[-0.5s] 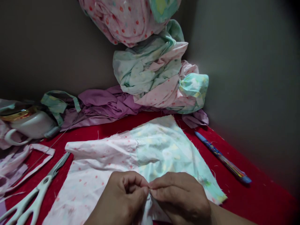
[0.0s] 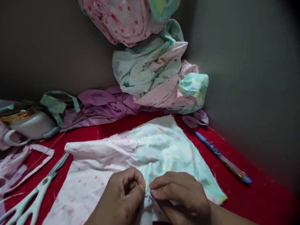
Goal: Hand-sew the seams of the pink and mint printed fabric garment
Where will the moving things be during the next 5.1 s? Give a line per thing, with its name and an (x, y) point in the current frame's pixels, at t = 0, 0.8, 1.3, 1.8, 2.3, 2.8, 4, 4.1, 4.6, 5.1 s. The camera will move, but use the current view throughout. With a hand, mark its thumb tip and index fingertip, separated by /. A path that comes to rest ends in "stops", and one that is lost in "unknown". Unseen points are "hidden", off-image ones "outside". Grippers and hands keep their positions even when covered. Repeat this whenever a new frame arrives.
pink and mint printed fabric garment: (136, 164) (136, 165) (137, 169) (137, 170) (137, 169) (138, 170) (139, 174) (139, 174) (138, 174) (138, 177)
left hand: (150, 183)/(145, 193) (152, 194)/(150, 193) (144, 203)/(134, 213) (144, 202)/(131, 212) (145, 190)/(142, 198) (151, 196)/(153, 204) (153, 200)/(160, 206) (153, 199)/(160, 205) (151, 204)/(158, 206) (128, 201)/(128, 210)
right hand: (157, 195)/(154, 202) (159, 218)/(151, 195) (158, 198)/(163, 198) (165, 195)/(177, 201) (161, 194)/(158, 195) (171, 197)/(161, 186) (163, 191)/(163, 198) (163, 190)/(164, 197) (165, 188)/(166, 196) (199, 208)/(201, 199)

